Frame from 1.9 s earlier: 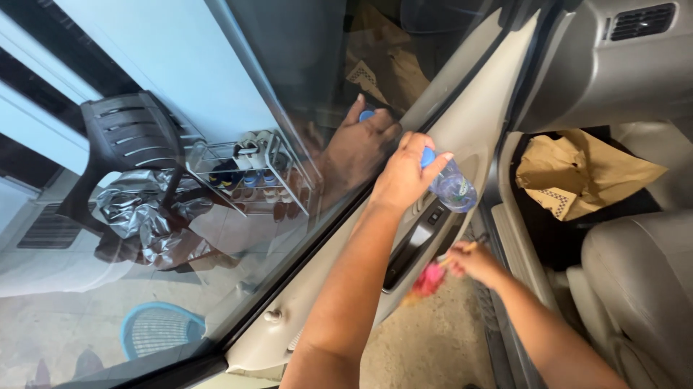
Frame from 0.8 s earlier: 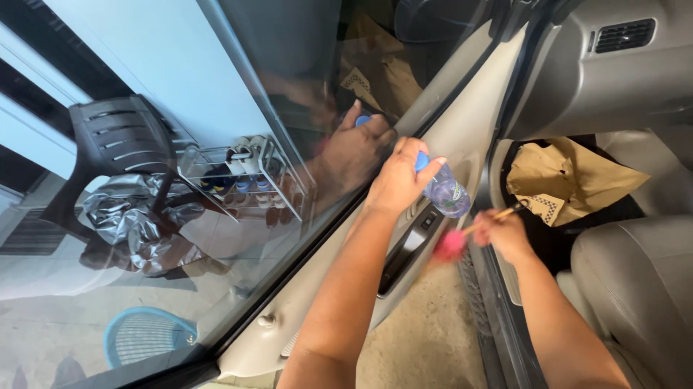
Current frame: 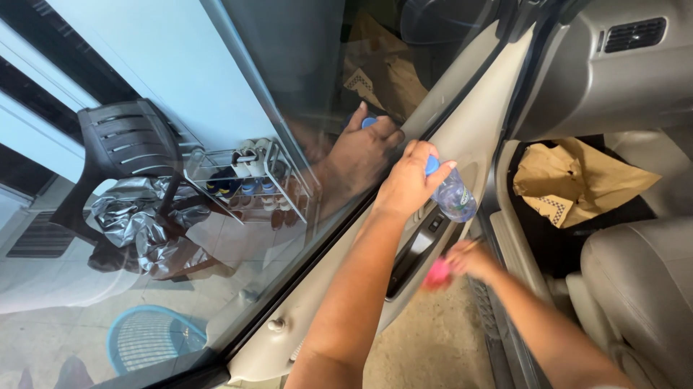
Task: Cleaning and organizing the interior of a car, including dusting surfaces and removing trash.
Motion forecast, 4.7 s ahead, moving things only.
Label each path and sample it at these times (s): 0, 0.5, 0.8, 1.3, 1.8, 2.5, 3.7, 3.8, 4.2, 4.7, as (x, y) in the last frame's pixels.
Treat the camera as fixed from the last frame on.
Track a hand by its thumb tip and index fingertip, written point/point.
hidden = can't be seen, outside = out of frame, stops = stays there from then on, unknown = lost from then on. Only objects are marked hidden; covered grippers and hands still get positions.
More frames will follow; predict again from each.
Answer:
clear plastic water bottle with blue cap: (452, 192) (455, 191) (455, 192) (452, 193) (449, 187) (484, 185) (592, 114) (579, 125) (582, 114) (580, 114)
pink and brown feather duster: (437, 274) (447, 265) (462, 247) (464, 247) (432, 300) (524, 184) (636, 20) (680, 33) outside outside
left hand: (453, 165)/(434, 156) (455, 164)/(436, 155) (456, 164)/(438, 156) (455, 163)/(437, 155) (454, 158)/(437, 149) (502, 138)/(485, 133) (617, 59)/(591, 37) (614, 59)/(591, 28) (618, 57)/(595, 19) (613, 57)/(589, 20)
right hand: (454, 250)/(450, 253) (461, 247)/(461, 247) (459, 258)/(459, 258) (477, 243)/(477, 247) (466, 259)/(464, 260) (536, 250)/(536, 247) (689, 68)/(685, 72) outside (674, 132)/(669, 130) outside

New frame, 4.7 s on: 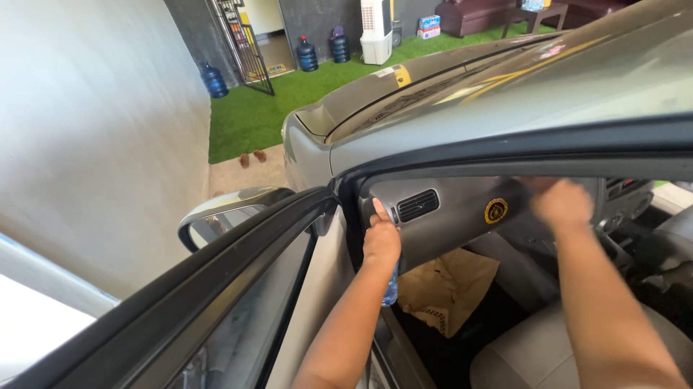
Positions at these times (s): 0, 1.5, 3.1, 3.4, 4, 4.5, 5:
clear plastic water bottle with blue cap: (390, 287) (383, 307) hidden outside outside outside outside
pink and brown feather duster: (535, 183) (421, 275) (359, 358) (403, 387) outside outside (503, 357)
left hand: (400, 228)/(371, 199) (385, 267)/(376, 247) unknown
right hand: (533, 198)/(544, 196) (497, 305)/(491, 294) outside outside outside outside outside

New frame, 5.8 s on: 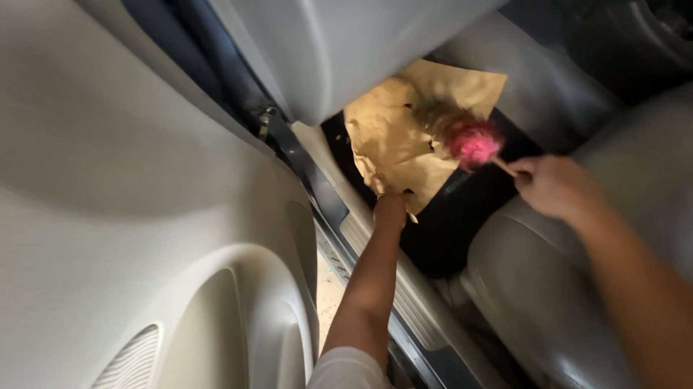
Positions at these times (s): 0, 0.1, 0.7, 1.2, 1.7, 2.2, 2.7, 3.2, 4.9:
pink and brown feather duster: (468, 139) (460, 125) (432, 74) (428, 63) (419, 53) (430, 51) (425, 74) (448, 106) (392, 175)
crumpled brown paper floor mat: (409, 138) (414, 140) (435, 191) (435, 191) (435, 191) (435, 191) (435, 191) (435, 191) hidden
left hand: (398, 209)/(403, 195) (399, 207)/(404, 191) (369, 150)/(369, 149) (335, 122)/(323, 115) (329, 132)/(329, 134) (354, 120)/(354, 128) (342, 176)/(342, 176) (359, 248)/(350, 252) unknown
right hand: (520, 177)/(514, 163) (505, 154)/(501, 145) (474, 119)/(467, 107) (465, 108)/(456, 95) (461, 106)/(448, 93) (456, 109)/(445, 97) (467, 132)/(449, 112) (475, 144)/(468, 129) (470, 177)/(460, 173)

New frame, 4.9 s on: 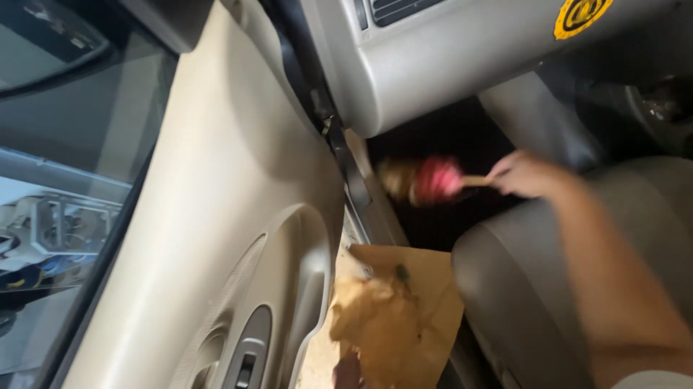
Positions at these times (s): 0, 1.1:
pink and brown feather duster: (432, 180) (400, 341)
right hand: (496, 193)/(488, 190) outside/(432, 388)

